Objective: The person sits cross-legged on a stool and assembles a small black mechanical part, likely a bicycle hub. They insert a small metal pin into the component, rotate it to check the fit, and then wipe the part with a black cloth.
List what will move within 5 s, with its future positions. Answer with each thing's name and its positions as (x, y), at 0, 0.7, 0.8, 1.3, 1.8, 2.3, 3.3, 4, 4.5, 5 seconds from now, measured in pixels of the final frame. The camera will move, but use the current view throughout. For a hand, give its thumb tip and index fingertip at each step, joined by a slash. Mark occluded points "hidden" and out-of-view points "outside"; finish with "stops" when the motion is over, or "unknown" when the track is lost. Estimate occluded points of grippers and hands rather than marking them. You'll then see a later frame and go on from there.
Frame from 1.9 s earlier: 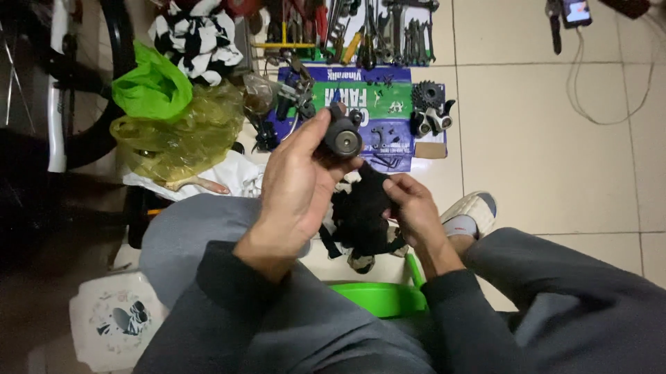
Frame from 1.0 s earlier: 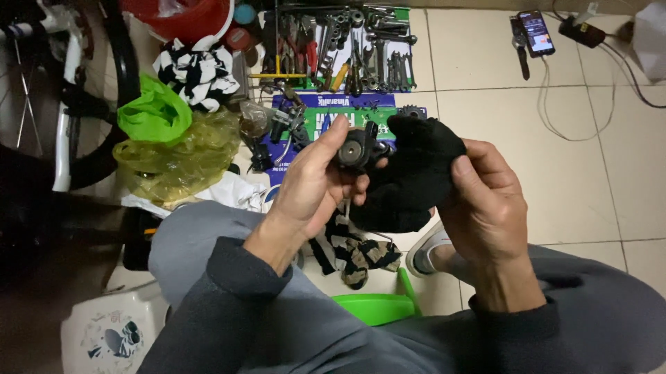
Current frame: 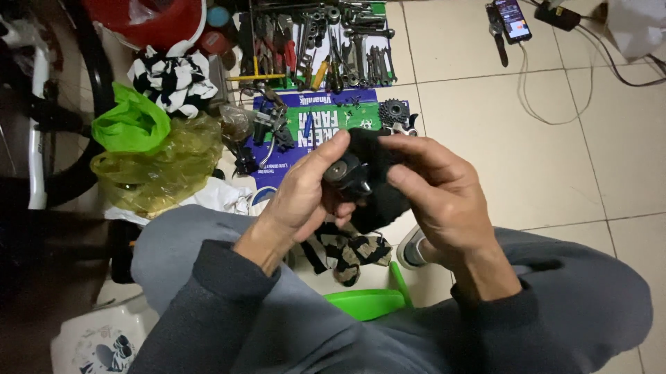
black bicycle derailleur part: (348, 177) (359, 180) (359, 183) (367, 187) (360, 177) (367, 191) (363, 186) (370, 192) (375, 191) (364, 181)
black cloth: (381, 187) (388, 190) (386, 193) (387, 198) (386, 190) (392, 196) (379, 206) (385, 214) (385, 213) (392, 211)
left hand: (344, 134)/(366, 163) (358, 134)/(376, 168) (358, 134)/(377, 171) (370, 165)/(370, 176) (354, 148)/(365, 159) (368, 162)/(370, 175) (366, 145)/(372, 163) (377, 157)/(381, 175) (379, 160)/(383, 175) (363, 147)/(371, 164)
right hand: (390, 175)/(387, 140) (403, 175)/(388, 148) (396, 189)/(381, 159) (394, 180)/(392, 167) (410, 192)/(398, 163) (387, 207)/(381, 183) (412, 183)/(389, 169) (386, 192)/(390, 183) (393, 187)/(400, 180) (406, 179)/(415, 169)

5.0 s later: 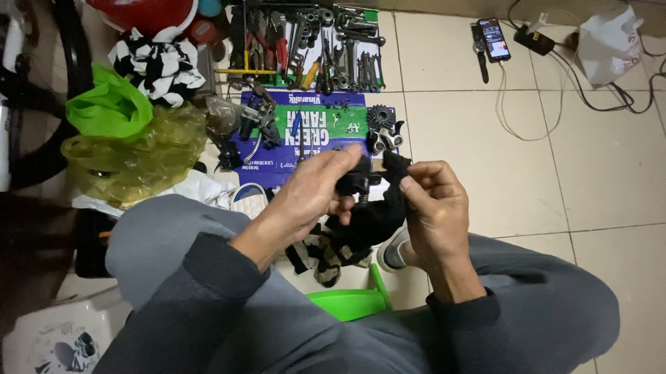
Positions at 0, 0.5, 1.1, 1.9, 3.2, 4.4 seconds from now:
black bicycle derailleur part: (357, 180) (354, 192) (356, 189) (357, 203) (365, 201) (381, 177)
black cloth: (381, 211) (366, 223) (385, 211) (371, 226) (377, 227) (384, 225)
left hand: (360, 145)/(363, 164) (356, 152)/(361, 177) (358, 152)/(363, 177) (363, 163)/(364, 184) (370, 162)/(369, 172) (377, 176)/(384, 156)
right hand: (396, 180)/(405, 171) (370, 205)/(374, 179) (395, 190)/(405, 166) (372, 200)/(377, 186) (387, 190)/(383, 185) (404, 182)/(411, 165)

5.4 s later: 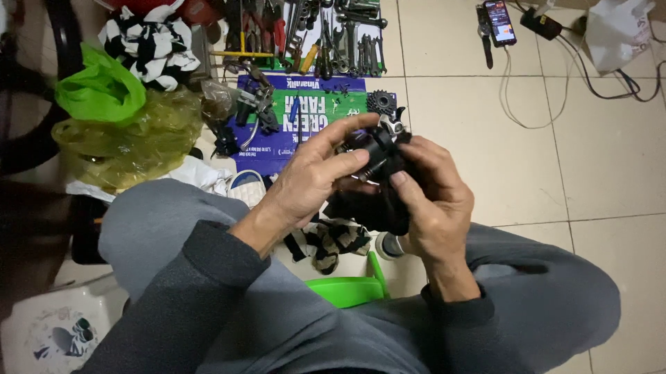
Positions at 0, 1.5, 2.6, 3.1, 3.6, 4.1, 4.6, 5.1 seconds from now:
black bicycle derailleur part: (375, 154) (369, 162) (367, 166) (376, 164) (363, 164) (377, 163) (385, 168) (387, 169)
black cloth: (377, 206) (368, 209) (368, 228) (373, 221) (368, 221) (376, 224) (376, 217) (381, 218)
left hand: (366, 155)/(374, 119) (378, 148)/(377, 138) (355, 144)/(355, 152) (380, 161)/(370, 148) (351, 137)/(350, 142) (374, 149)/(366, 146) (377, 154)/(369, 156) (380, 171)/(369, 167)
right hand: (398, 175)/(409, 148) (382, 180)/(393, 164) (375, 186)/(388, 159) (376, 185)/(391, 149) (369, 193)/(381, 164) (375, 183)/(388, 153) (387, 184)/(403, 153) (388, 187)/(399, 155)

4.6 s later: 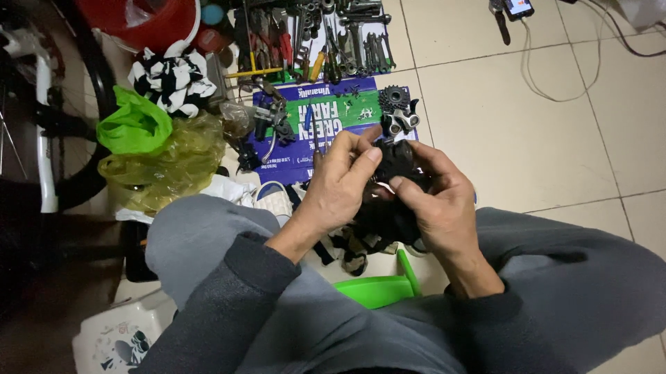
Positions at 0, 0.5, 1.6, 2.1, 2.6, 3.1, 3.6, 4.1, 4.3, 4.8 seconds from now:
left hand: (377, 152)/(371, 154) (384, 167)/(375, 165) (379, 164)/(369, 161) (376, 154)/(366, 152) (385, 159)/(378, 158) (383, 163)/(370, 166) (376, 157)/(371, 157) (385, 164)/(371, 166) (375, 164)/(362, 168) (385, 175)/(371, 170)
right hand: (395, 180)/(408, 147) (395, 182)/(403, 149) (399, 186)/(403, 140) (400, 180)/(408, 142) (402, 167)/(410, 157) (391, 186)/(402, 155) (398, 178)/(404, 161) (392, 186)/(397, 162) (393, 183)/(397, 161) (398, 190)/(400, 166)

